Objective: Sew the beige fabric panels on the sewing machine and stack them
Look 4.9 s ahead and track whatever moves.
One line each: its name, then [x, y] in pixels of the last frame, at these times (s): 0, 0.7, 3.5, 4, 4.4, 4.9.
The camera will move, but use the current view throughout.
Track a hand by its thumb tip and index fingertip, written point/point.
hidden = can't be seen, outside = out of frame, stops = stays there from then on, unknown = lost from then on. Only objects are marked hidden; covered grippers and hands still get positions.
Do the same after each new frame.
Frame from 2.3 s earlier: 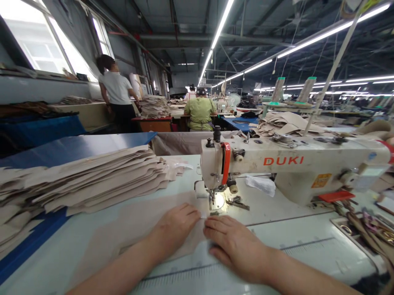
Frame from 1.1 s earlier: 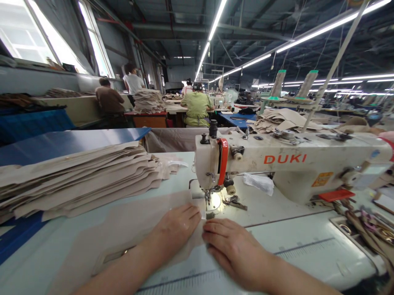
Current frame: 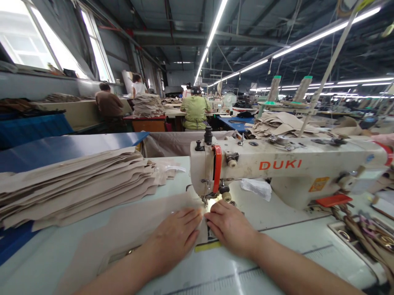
beige zippered fabric panel: [132, 245] [142, 239] hidden [70, 167] stops
left hand: [197, 229]/[205, 218] [201, 220]/[207, 213] unknown

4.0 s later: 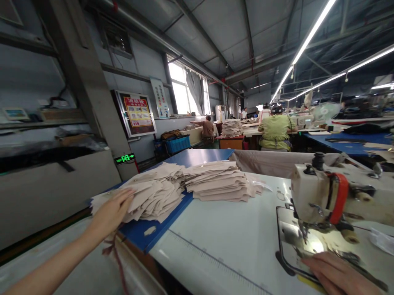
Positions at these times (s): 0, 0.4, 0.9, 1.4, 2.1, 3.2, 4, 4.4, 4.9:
beige zippered fabric panel: [130, 190] [130, 189] [131, 187] [163, 206] [218, 238] [233, 227] [235, 221] stops

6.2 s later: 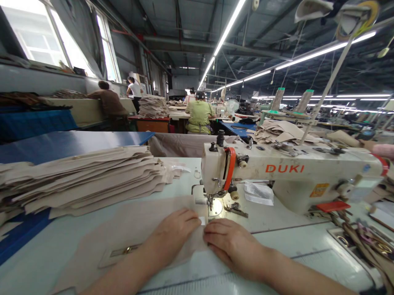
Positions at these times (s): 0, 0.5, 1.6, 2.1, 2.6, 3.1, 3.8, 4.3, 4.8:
beige zippered fabric panel: [135, 244] [136, 241] [145, 235] [144, 234] [144, 235] [144, 238] [143, 242] [152, 229] [155, 225]
small white label: [201, 220] [198, 220] [202, 219] [201, 218] [201, 219] [192, 219] [178, 218] [184, 207] [184, 205]
left hand: [192, 224]/[200, 230] [192, 217]/[197, 224] [195, 220]/[200, 225] [194, 221]/[200, 224] [193, 220]/[201, 223] [192, 221]/[201, 222] [199, 233]/[207, 222] [203, 220]/[211, 213] [203, 219]/[213, 212]
right hand: [208, 247]/[201, 246] [207, 239]/[199, 239] [208, 246]/[199, 247] [208, 247]/[200, 248] [208, 245]/[200, 251] [209, 227]/[205, 228] [213, 225]/[210, 228] [215, 217]/[215, 222] [215, 214]/[215, 219]

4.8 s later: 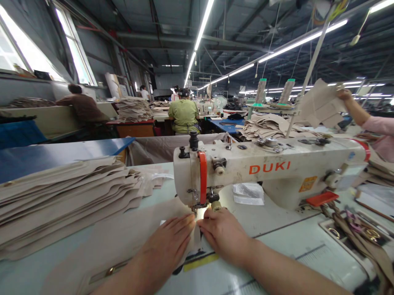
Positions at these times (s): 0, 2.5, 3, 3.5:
beige zippered fabric panel: [123, 256] [28, 185] [35, 182] [35, 182]
left hand: [187, 237]/[199, 225] [65, 183]/[61, 168] unknown
right hand: [200, 228]/[201, 233] [198, 257]/[185, 256] unknown

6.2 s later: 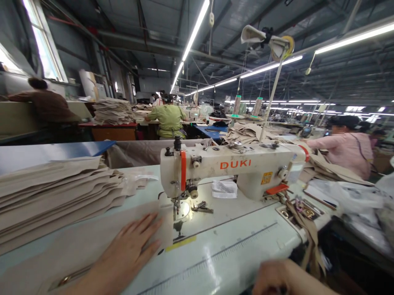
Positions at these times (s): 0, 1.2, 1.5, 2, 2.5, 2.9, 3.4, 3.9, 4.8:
beige zippered fabric panel: [89, 258] [69, 269] [69, 269] [83, 262] [84, 262] [93, 257] [95, 253] [89, 260] [92, 260]
small white label: hidden [188, 232] [166, 227] [166, 227] [169, 231] [136, 227] stops
left hand: [159, 240]/[163, 220] [161, 253]/[181, 235] [153, 239]/[170, 229] [158, 226]/[166, 231] [161, 231]/[164, 240] [165, 228]/[170, 234] [165, 227]/[172, 232] [162, 233]/[172, 231] [159, 234]/[170, 229]
right hand: [255, 264]/[250, 272] [205, 230]/[200, 235] [173, 230]/[169, 233] [170, 262]/[161, 254] [169, 260]/[164, 262] [169, 258]/[164, 263] [169, 257]/[163, 263] [176, 236]/[170, 242] [177, 236]/[172, 235]

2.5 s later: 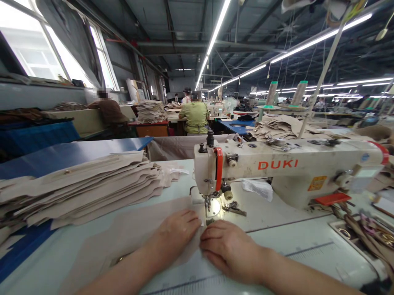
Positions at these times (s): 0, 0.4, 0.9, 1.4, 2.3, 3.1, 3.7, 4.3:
beige zippered fabric panel: [135, 246] [139, 247] [141, 244] [139, 247] [141, 246] [148, 238] [149, 235] [148, 234]
small white label: [202, 225] [173, 216] [173, 216] [172, 217] [174, 217] [181, 211] stops
left hand: [195, 223]/[198, 232] [198, 221]/[202, 227] [198, 220]/[205, 226] [195, 224]/[204, 225] [193, 226]/[202, 222] [205, 228]/[210, 214] [205, 226]/[210, 212] [205, 225]/[209, 212]
right hand: [204, 255]/[199, 256] [204, 253]/[199, 257] [204, 252]/[198, 257] [209, 232]/[204, 236] [209, 231]/[205, 229] [213, 222]/[210, 222] stops

